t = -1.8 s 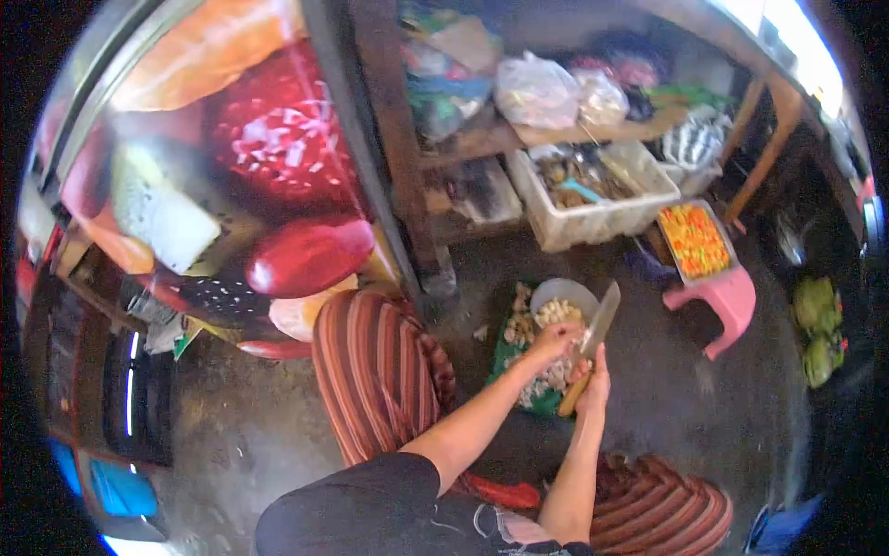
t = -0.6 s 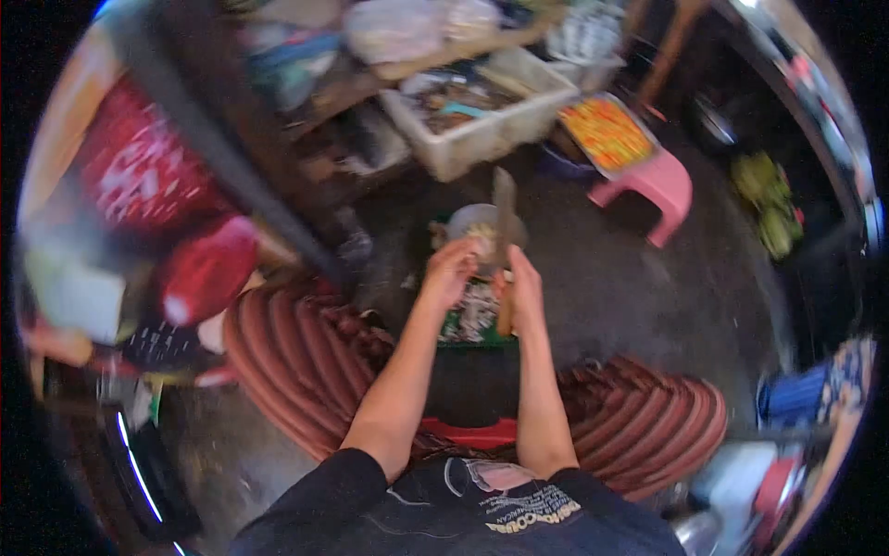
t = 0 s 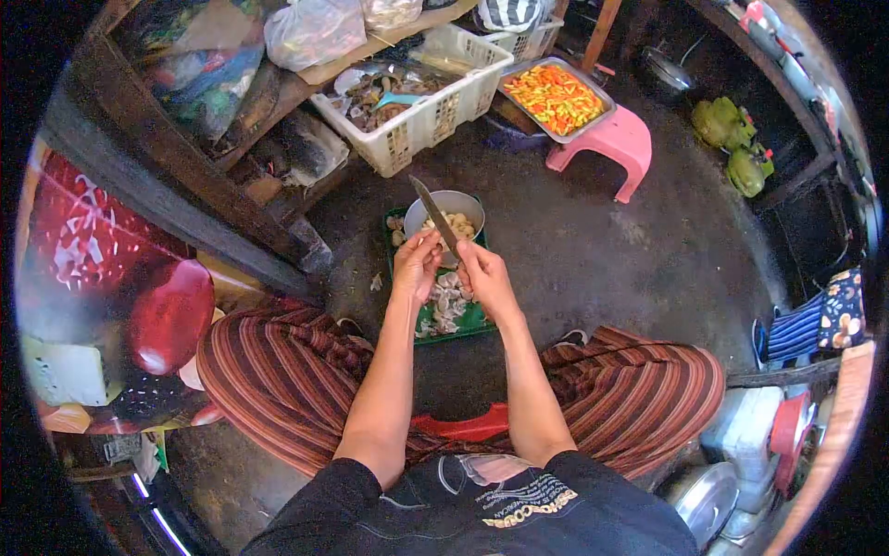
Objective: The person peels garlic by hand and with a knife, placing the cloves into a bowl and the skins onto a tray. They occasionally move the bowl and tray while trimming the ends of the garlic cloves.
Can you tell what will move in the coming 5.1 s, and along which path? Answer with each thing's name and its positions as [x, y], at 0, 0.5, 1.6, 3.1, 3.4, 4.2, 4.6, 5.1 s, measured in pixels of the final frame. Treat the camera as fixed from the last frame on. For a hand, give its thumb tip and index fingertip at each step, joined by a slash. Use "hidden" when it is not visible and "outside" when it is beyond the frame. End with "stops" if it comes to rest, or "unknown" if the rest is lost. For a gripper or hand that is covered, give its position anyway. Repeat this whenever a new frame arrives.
wooden-handled kitchen knife: [449, 238] [446, 236] [461, 239] [461, 262] [460, 258] [456, 255] [459, 252] [469, 253]
garlic clove: hidden hidden hidden hidden [443, 277] [452, 264] [455, 262] [463, 261]
left hand: [433, 234]/[436, 231] [437, 239]/[437, 236] [443, 239]/[444, 233] [425, 263]/[428, 257] [441, 270]/[443, 269] [449, 259]/[448, 256] [454, 260]/[452, 256] [464, 264]/[463, 258]
right hand: [463, 246]/[452, 250] [458, 246]/[451, 257] [474, 245]/[461, 258] [464, 286]/[474, 286] [472, 266]/[464, 277] [465, 265]/[458, 270] [468, 262]/[460, 270] [482, 258]/[473, 269]

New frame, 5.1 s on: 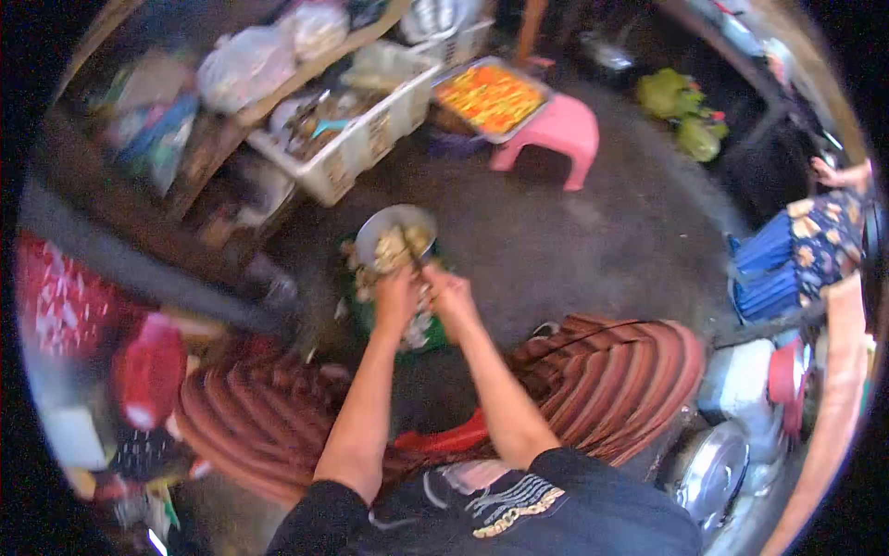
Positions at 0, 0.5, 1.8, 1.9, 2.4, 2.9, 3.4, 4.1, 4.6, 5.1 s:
wooden-handled kitchen knife: [418, 267] [441, 281] [424, 274] [426, 275] [429, 274] [436, 275] [437, 287] [459, 274] [467, 290] [491, 281]
left hand: [416, 279]/[414, 272] [419, 275]/[418, 276] [402, 269]/[401, 265] [401, 269]/[401, 265] [409, 267]/[408, 263] [392, 264]/[392, 261] [368, 236]/[367, 233] [409, 266]/[414, 266] [413, 285]/[417, 289] [441, 305]/[439, 300]
right hand: [431, 269]/[425, 282] [447, 272]/[437, 289] [434, 270]/[424, 291] [440, 271]/[431, 295] [439, 270]/[426, 291] [444, 279]/[434, 287] [432, 297]/[438, 289] [459, 283]/[460, 286] [473, 284]/[469, 284] [484, 280]/[477, 281]

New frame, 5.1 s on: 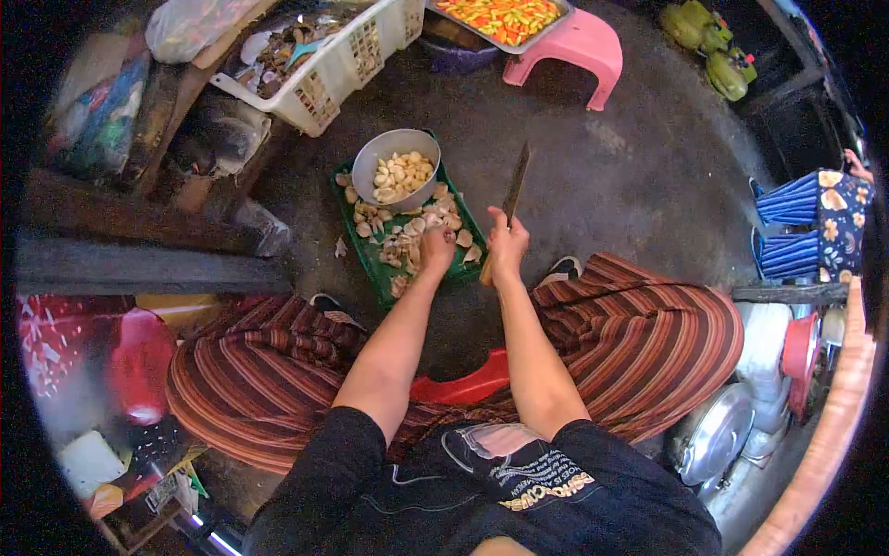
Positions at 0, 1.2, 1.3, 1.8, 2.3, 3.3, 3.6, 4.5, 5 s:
wooden-handled kitchen knife: [507, 213] [438, 204] [434, 207] [421, 207] [424, 198] [438, 209] [439, 207] [413, 207] [427, 217]
garlic clove: [447, 234] [424, 213] [424, 215] [418, 214] [420, 208] [418, 201] [408, 208] [401, 210] [407, 215]
left hand: [450, 238]/[449, 232] [418, 207]/[423, 206] [416, 207]/[420, 207] [412, 208]/[417, 207] [414, 206]/[417, 209] [419, 207]/[417, 200] [401, 206]/[407, 198] [390, 207]/[394, 201] [395, 211]/[402, 208]
right hand: [499, 212]/[491, 212] [452, 209]/[435, 219] [447, 214]/[434, 220] [433, 220]/[434, 203] [437, 213]/[429, 218] [445, 200]/[435, 214] [445, 202]/[436, 216] [425, 211]/[413, 211] [436, 210]/[426, 221]

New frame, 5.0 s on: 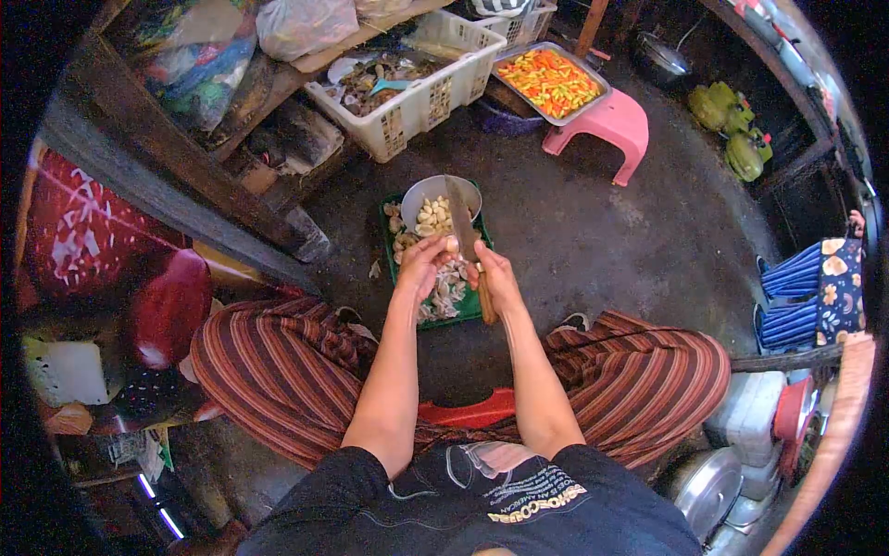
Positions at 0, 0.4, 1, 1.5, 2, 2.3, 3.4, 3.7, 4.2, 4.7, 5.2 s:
wooden-handled kitchen knife: [469, 249] [469, 251] [437, 238] [462, 244] [475, 242] [493, 257] [492, 256] [479, 249] [477, 243] [476, 237] [487, 250]
garlic clove: [451, 245] [449, 248] [412, 244] [440, 241] [455, 234] hidden hidden hidden hidden hidden hidden
garlic clove: hidden hidden hidden hidden hidden hidden [462, 264] [461, 250] [467, 245] stops
left hand: [442, 240]/[448, 238] [443, 244]/[447, 243] [412, 238]/[409, 233] [430, 242]/[435, 237] [439, 242]/[444, 236] [421, 235]/[425, 230] [466, 267]/[463, 266] [465, 251]/[463, 250] [468, 249]/[465, 248] [467, 248]/[465, 248] [469, 246]/[472, 244]
right hand: [478, 244]/[468, 252] [476, 245]/[468, 255] [449, 231]/[436, 243] [474, 237]/[461, 252] [488, 235]/[479, 257] [498, 250]/[494, 266] [496, 265]/[490, 273] [488, 253]/[479, 270] [486, 250]/[479, 260] [485, 246]/[478, 257] [496, 243]/[488, 259]

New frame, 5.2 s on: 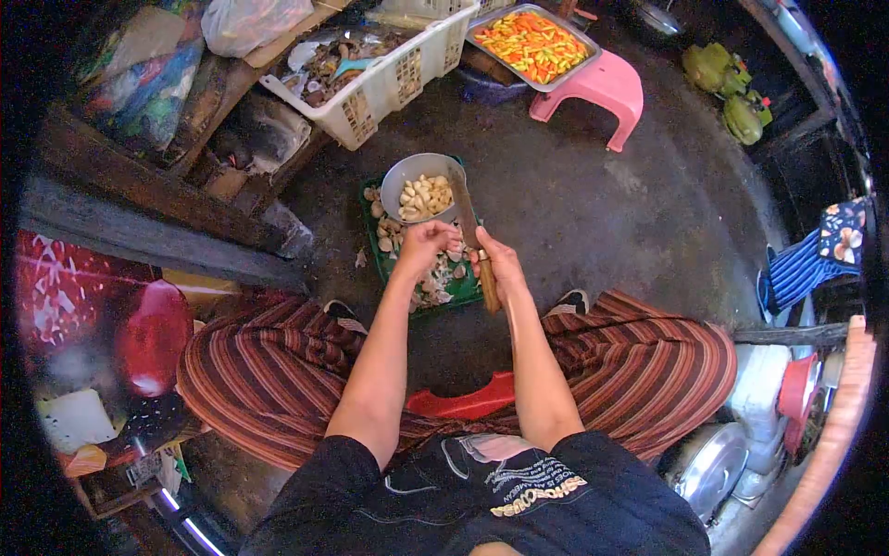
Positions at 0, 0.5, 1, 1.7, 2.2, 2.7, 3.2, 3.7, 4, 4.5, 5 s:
wooden-handled kitchen knife: [472, 236] [481, 234] [479, 225] [453, 225] [458, 225] [472, 227] [485, 257] [484, 251] [478, 245] [468, 240] [478, 233]
garlic clove: [457, 234] [464, 231] [440, 221] [442, 225] [445, 221] [434, 221] hidden hidden hidden hidden hidden
left hand: [453, 232]/[456, 229] [463, 238]/[462, 228] [439, 219]/[444, 215] [436, 223]/[436, 217] [439, 220]/[441, 218] [434, 219]/[436, 211] [455, 249]/[456, 240] [457, 258]/[453, 245] [447, 247]/[439, 241] [444, 241]/[445, 238] [452, 242]/[454, 239]
right hand: [481, 228]/[474, 246] [488, 223]/[480, 240] [485, 228]/[479, 246] [467, 228]/[453, 237] [471, 228]/[460, 242] [481, 230]/[472, 246] [479, 265]/[490, 269] [478, 258]/[485, 263] [470, 251]/[476, 252] [450, 254]/[457, 246] [458, 251]/[463, 241]

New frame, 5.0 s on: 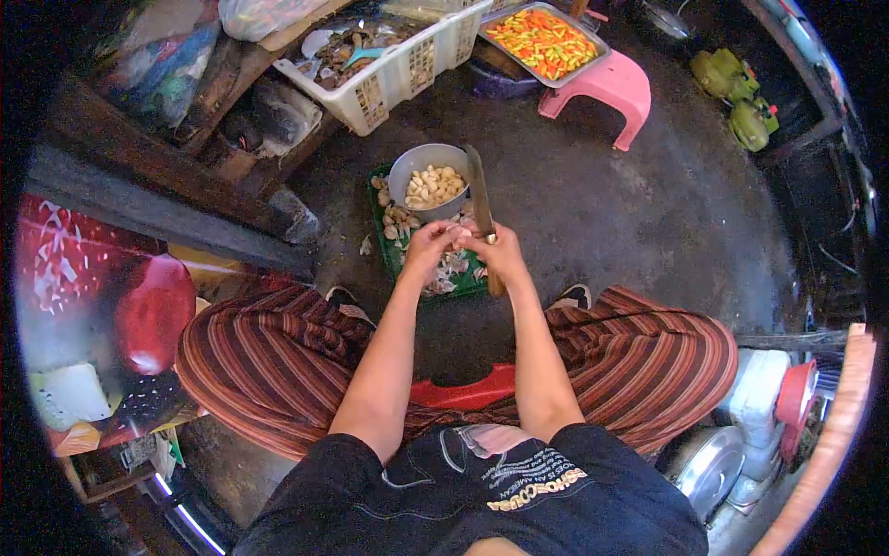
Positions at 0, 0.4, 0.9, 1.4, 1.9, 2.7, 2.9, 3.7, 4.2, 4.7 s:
wooden-handled kitchen knife: [485, 221] [495, 213] [461, 206] [459, 216] [454, 211] [456, 202] [466, 213] [454, 209] stops
garlic clove: [460, 232] [454, 232] [447, 214] [448, 216] [448, 216] [451, 211] [452, 212] [427, 209] [437, 210] [440, 210]
left hand: [458, 229]/[461, 227] [450, 218]/[455, 219] [443, 214]/[445, 210] [445, 216]/[445, 212] [451, 218]/[449, 216] [455, 219]/[455, 209] [454, 218]/[453, 205] [420, 205]/[423, 199] [428, 211]/[432, 202] [433, 209]/[437, 201]
right hand: [464, 238]/[470, 229] [470, 229]/[472, 220] [474, 215]/[468, 207] [463, 224]/[460, 213] [464, 218]/[459, 222] [468, 209]/[464, 219] [476, 207]/[466, 219] [459, 221]/[467, 215] [461, 211]/[456, 233] [464, 212]/[455, 227]

